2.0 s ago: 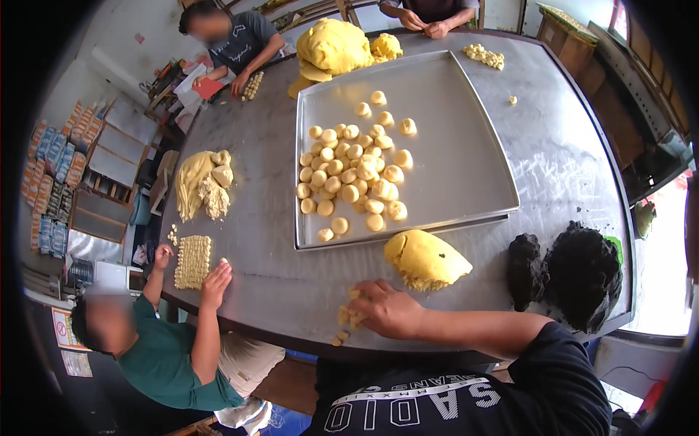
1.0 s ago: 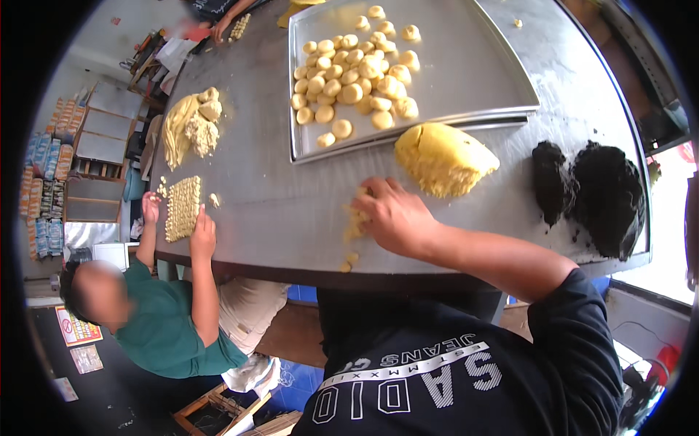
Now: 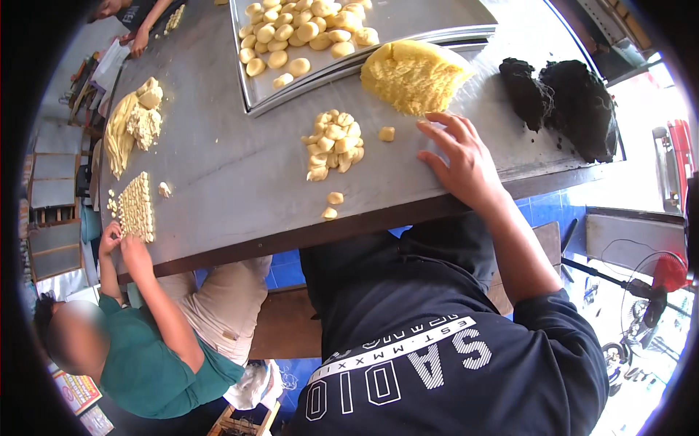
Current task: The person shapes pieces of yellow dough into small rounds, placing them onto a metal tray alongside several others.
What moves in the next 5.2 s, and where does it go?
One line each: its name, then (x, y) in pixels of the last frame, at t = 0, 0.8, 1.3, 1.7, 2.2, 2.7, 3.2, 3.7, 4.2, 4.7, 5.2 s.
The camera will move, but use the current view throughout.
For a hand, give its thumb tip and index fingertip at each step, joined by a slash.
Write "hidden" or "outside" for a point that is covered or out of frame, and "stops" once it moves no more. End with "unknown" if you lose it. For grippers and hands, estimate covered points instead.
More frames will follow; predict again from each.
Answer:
large yellow dough lump: (415, 76) (415, 76) (415, 76) (415, 76) (415, 76) (415, 76) (402, 82) (407, 94) (403, 100) (426, 93) (426, 93)
small pale dough piece: (387, 134) (386, 135) (332, 118) stops
small pale dough piece: (329, 214) (329, 214) (329, 214) (329, 214) (289, 184) (281, 191) (302, 195) (321, 196) (341, 186) (326, 183) (286, 193)
left hand: (166, 231)/(161, 221) (250, 310)/(249, 304) (277, 194)/(255, 169) (338, 206)/(317, 187) (297, 192)/(287, 184) (281, 194)/(280, 182) (302, 197)/(298, 189) (331, 199)/(323, 185) (343, 188)/(338, 179) (333, 188)/(329, 176) (289, 195)/(282, 176)
right hand: (424, 154)/(421, 123) (395, 154)/(389, 131) (344, 152)/(332, 122) (409, 131)/(393, 114) (427, 134)/(420, 129) (428, 126)/(416, 114) (416, 82)/(405, 49) (426, 99)/(411, 58) (403, 107)/(396, 72) (409, 155)/(401, 141) (412, 164)/(405, 153)

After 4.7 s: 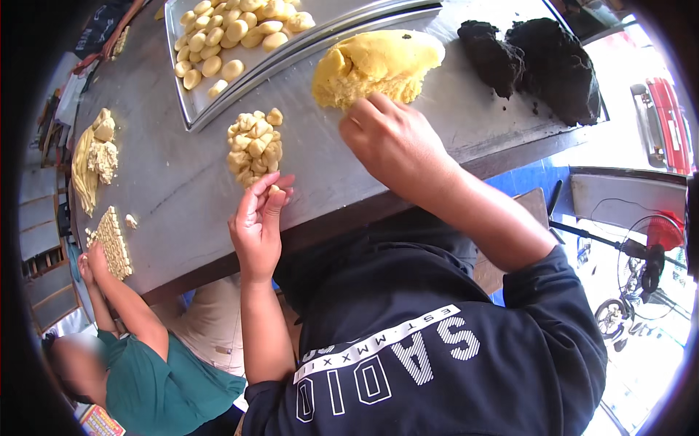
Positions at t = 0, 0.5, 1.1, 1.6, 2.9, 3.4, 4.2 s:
small pale dough piece: (275, 190) (237, 207) (235, 204) stops
small pale dough round: hidden hidden (249, 151) (299, 201) (311, 197) hidden hidden
crumbly yellow dough chunk: hidden hidden (376, 143) (356, 138) (399, 136) hidden hidden
left hand: (285, 192)/(280, 180) (244, 207)/(232, 189) (251, 150)/(243, 143) (297, 200)/(294, 189) (313, 202)/(308, 180) (317, 209)/(310, 188) (361, 131)/(348, 144)
right hand: (361, 144)/(350, 130) (367, 152)/(359, 141) (379, 145)/(373, 139) (372, 143)/(365, 138) (398, 152)/(399, 133) (376, 141)/(375, 128) (373, 141)/(381, 134)

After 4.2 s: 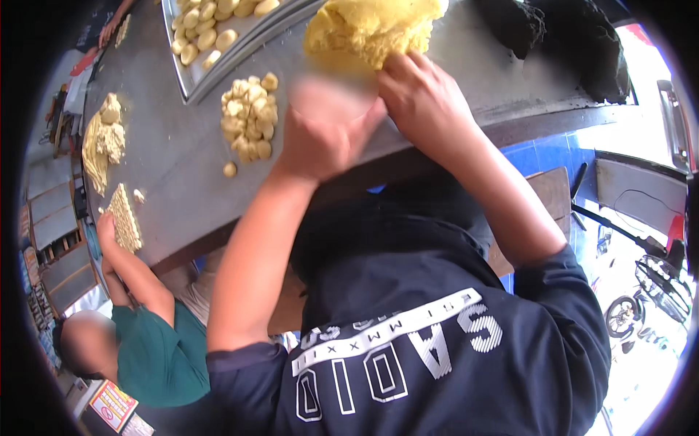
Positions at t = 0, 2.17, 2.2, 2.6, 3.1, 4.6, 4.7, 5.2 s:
small pale dough round: hidden (311, 160) (313, 162) (313, 177) (301, 156) (302, 171) (308, 169) hidden
left hand: (359, 91)/(347, 105) (346, 155)/(317, 145) (355, 161)/(322, 147) (365, 182)/(324, 159) (279, 140)/(314, 146) (339, 155)/(313, 153) (339, 153)/(315, 154) (303, 155)/(292, 166)
right hand: (375, 102)/(385, 95) (337, 174)/(318, 164) (338, 177)/(318, 165) (333, 157)/(300, 122) (370, 103)/(364, 82) (328, 160)/(323, 131) (332, 159)/(329, 137) (369, 94)/(371, 85)

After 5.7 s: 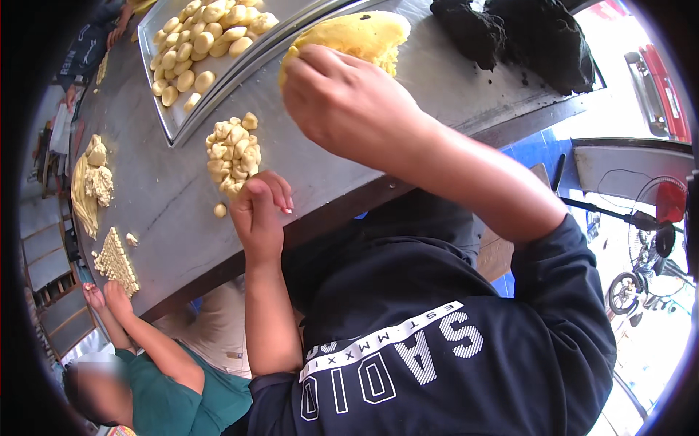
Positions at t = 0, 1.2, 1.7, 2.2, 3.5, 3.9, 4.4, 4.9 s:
crumbly yellow dough chunk: hidden (335, 143) (333, 123) (350, 134) hidden (364, 129) (367, 120) hidden
left hand: (257, 180)/(280, 204) (298, 191)/(282, 160) (290, 197)/(283, 194) (294, 195)/(282, 196) (219, 209)/(207, 208) (194, 214)/(188, 208) (273, 189)/(262, 169) (303, 205)/(293, 181)
right hand: (318, 115)/(321, 106) (358, 154)/(338, 142) (354, 121)/(349, 118) (360, 142)/(346, 126) (366, 135)/(358, 127) (382, 140)/(373, 127) (370, 142)/(354, 132) (357, 135)/(358, 125)

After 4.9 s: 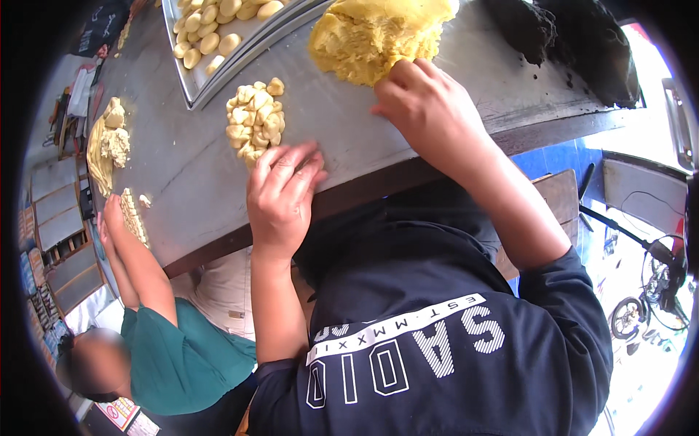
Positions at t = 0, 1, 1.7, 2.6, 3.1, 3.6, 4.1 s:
small pale dough piece: (237, 176) (237, 176) (319, 141) (324, 179) (307, 162) (324, 184) (279, 162)
left hand: (325, 179)/(317, 153) (298, 114)/(297, 115) (300, 135)/(293, 110) (372, 190)/(339, 166) (282, 143)/(314, 151) (372, 196)/(340, 177) (305, 169)/(302, 171)
right hand: (389, 112)/(391, 102) (395, 120)/(398, 105) (342, 150)/(333, 133) (350, 147)/(329, 129) (391, 118)/(392, 111) (349, 181)/(333, 136) (398, 92)/(392, 82)

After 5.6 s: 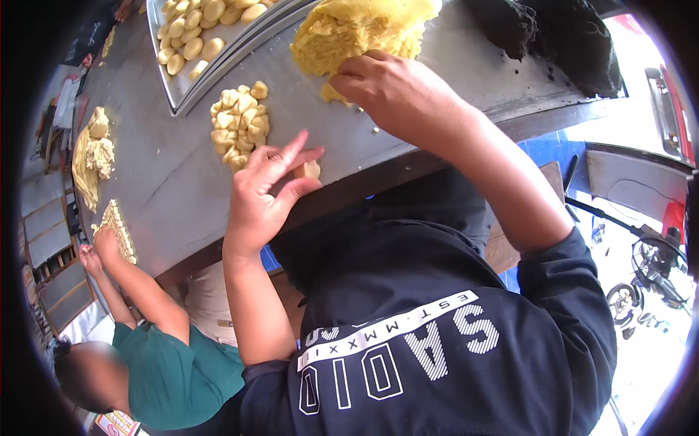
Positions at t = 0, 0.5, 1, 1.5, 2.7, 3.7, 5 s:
crumbly yellow dough chunk: (333, 93) (355, 117) (361, 126) (365, 93) (358, 125) (377, 103) (364, 127)
left hand: (306, 168)/(300, 124) (306, 174)/(290, 138) (294, 176)/(288, 172) (300, 135)/(294, 139) (225, 187)/(215, 177) (302, 186)/(291, 164) (279, 171)/(274, 165)
right hand: (368, 98)/(342, 85) (358, 135)/(347, 120) (382, 142)/(361, 133) (380, 116)/(357, 105) (367, 143)/(348, 137) (387, 119)/(382, 98) (385, 137)/(367, 120)

